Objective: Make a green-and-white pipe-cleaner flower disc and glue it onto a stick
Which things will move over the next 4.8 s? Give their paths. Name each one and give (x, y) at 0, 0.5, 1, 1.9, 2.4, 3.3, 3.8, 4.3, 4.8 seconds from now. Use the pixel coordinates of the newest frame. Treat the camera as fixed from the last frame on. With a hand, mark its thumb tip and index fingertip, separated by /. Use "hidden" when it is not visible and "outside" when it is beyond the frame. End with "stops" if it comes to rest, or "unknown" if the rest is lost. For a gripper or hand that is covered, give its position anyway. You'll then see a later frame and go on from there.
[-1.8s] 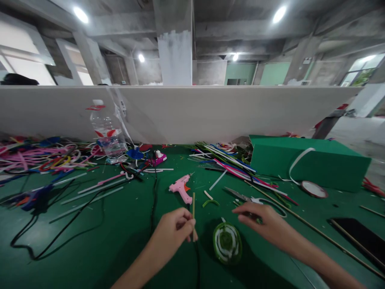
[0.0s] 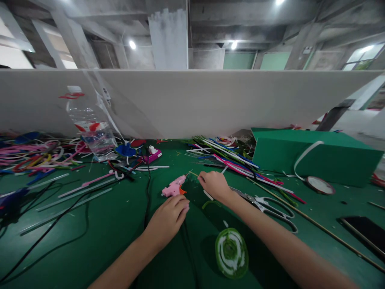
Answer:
short thin green stick: (196, 175) (194, 178) (194, 177) (193, 177) (198, 166) (209, 166) (209, 181) (214, 175) (218, 170)
left hand: (186, 208)/(194, 202) (186, 207)/(193, 203) (187, 207)/(193, 203) (186, 208)/(192, 203) (186, 208)/(192, 204) (183, 208)/(189, 205) (179, 203)/(184, 202) (183, 206)/(187, 203) (182, 205)/(184, 204)
right hand: (201, 183)/(202, 179) (200, 185)/(201, 180) (200, 184)/(200, 179) (199, 180)/(199, 176) (202, 171)/(202, 167) (211, 170)/(211, 169) (217, 176)/(223, 188) unknown

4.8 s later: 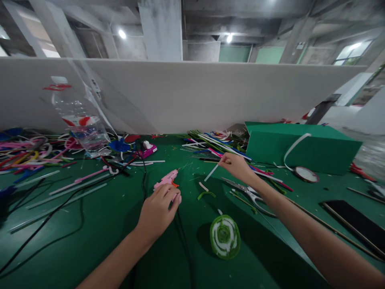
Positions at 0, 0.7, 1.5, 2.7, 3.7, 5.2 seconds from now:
pink hot glue gun: (167, 181) (170, 182) (172, 180) (180, 188) stops
short thin green stick: (212, 161) (227, 176) (241, 174) (226, 184) (222, 187) (223, 187)
left hand: (177, 196)/(179, 195) (175, 199)/(176, 195) (172, 191)/(165, 191) (177, 191)/(189, 192) stops
right hand: (218, 164)/(221, 166) (235, 179)/(234, 188) (248, 180)/(249, 189) (232, 191)/(231, 196) (232, 194)/(228, 200) (232, 194)/(229, 198)

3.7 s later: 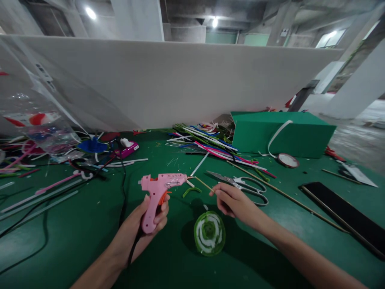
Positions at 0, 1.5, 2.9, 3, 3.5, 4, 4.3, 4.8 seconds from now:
right hand: (215, 191)/(212, 198) (216, 191)/(213, 195) (216, 194)/(217, 191) stops

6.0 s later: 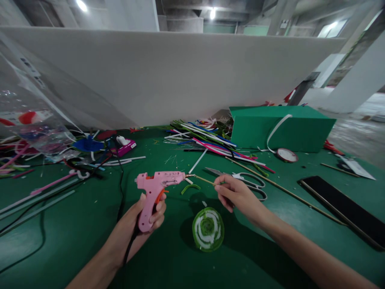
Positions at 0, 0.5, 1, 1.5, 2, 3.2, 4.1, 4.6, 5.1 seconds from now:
pink hot glue gun: (154, 189) (154, 188) (154, 189) (155, 190) (156, 188) (137, 187) stops
short thin green stick: (206, 181) (207, 179) (207, 180) (207, 180) (228, 163) (230, 220) (223, 219) (221, 221) (215, 225)
left hand: (148, 193)/(163, 201) (149, 192)/(163, 200) (150, 194)/(163, 201) (151, 194)/(164, 200) (151, 192)/(165, 198) (150, 206)/(138, 230) (192, 222)/(185, 242) stops
right hand: (215, 185)/(215, 188) (216, 183)/(216, 188) (215, 184)/(216, 189) (214, 186)/(216, 188) (233, 168)/(229, 173) (236, 217)/(235, 219) (231, 219)/(226, 222) (226, 221)/(224, 222) (221, 221)/(217, 229)

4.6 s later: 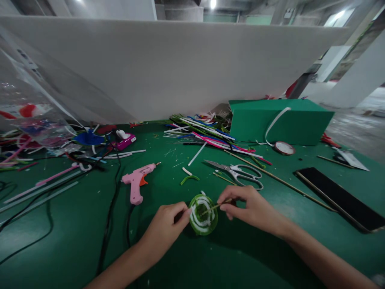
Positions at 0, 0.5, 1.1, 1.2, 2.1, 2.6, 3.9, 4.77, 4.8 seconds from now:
left hand: (191, 209)/(184, 226) (191, 209)/(184, 225) (191, 209)/(185, 225) (191, 209)/(185, 225) (190, 211)/(182, 226) (189, 210)/(183, 225) (190, 210)/(195, 205) stops
right hand: (222, 206)/(220, 207) (218, 206)/(213, 214) (213, 209)/(209, 212) (211, 209)/(210, 212) (211, 209)/(210, 217) (207, 202)/(211, 215) (201, 206)/(202, 210) (196, 207)/(198, 214) (196, 207)/(198, 214)

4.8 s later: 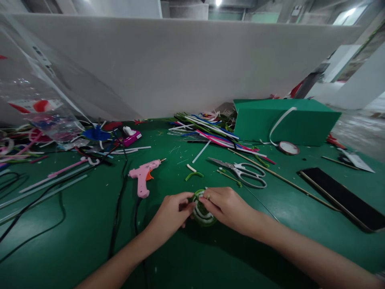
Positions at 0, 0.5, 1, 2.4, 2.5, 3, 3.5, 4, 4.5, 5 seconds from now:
black smartphone: (343, 199) (343, 199) (343, 199) (335, 196) (341, 195) (297, 211) (269, 224) (263, 228) (271, 221) (266, 212)
right hand: (201, 201)/(203, 208) (223, 268)/(211, 261) (233, 236)/(244, 242) (324, 183)/(331, 182) (329, 183)/(331, 188) (310, 194)/(287, 186) (273, 202)/(262, 188) (269, 200)/(252, 192) (272, 208)/(259, 188) (282, 233)/(258, 182)

